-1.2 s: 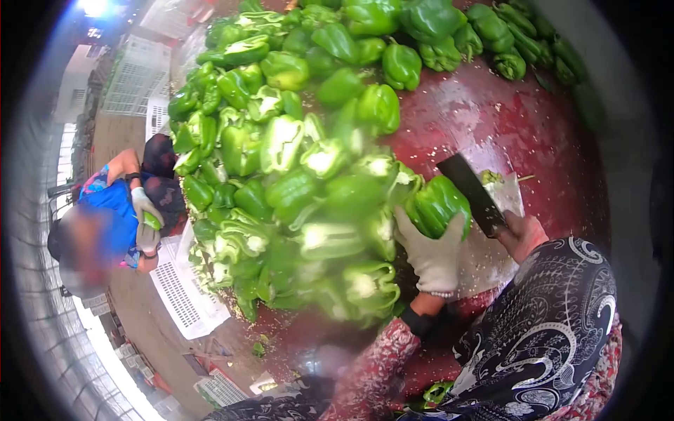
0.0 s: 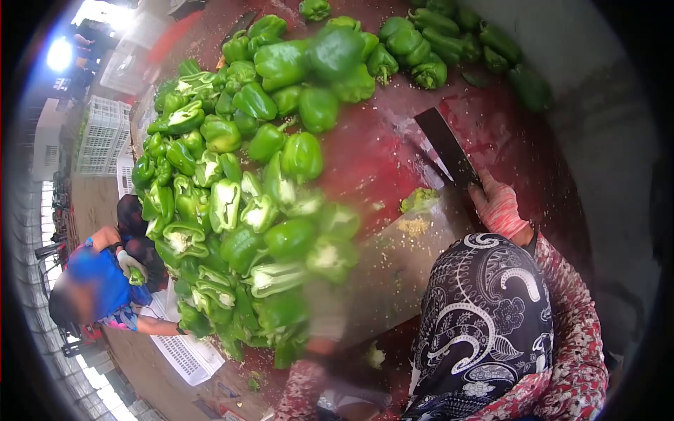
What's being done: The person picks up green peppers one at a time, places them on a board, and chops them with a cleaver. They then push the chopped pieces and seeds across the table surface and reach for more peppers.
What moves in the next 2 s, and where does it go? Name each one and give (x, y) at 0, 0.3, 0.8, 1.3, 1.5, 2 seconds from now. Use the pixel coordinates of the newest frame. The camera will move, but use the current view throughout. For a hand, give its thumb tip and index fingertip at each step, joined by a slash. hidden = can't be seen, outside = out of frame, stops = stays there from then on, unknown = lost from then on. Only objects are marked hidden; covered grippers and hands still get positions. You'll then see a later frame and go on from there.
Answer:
cleaver: (448, 147) (451, 149) (452, 143) (480, 163) (471, 170) (459, 100)
translucent cutting board: (395, 268) (395, 268) (395, 268) (395, 268) (379, 269) (370, 241)
green pepper half: hidden (305, 352) (305, 352) (331, 310) (299, 318) (302, 324)
left hand: (339, 283)/(338, 265) (305, 297)/(294, 276) (237, 338)/(228, 319) (348, 326)/(344, 309) (309, 323)/(305, 311) (310, 347)/(304, 334)
right hand: (473, 187)/(478, 178) (471, 190)/(476, 171) (476, 184)/(482, 155) (488, 198)/(486, 183) (487, 211)/(487, 197) (460, 141)/(460, 129)

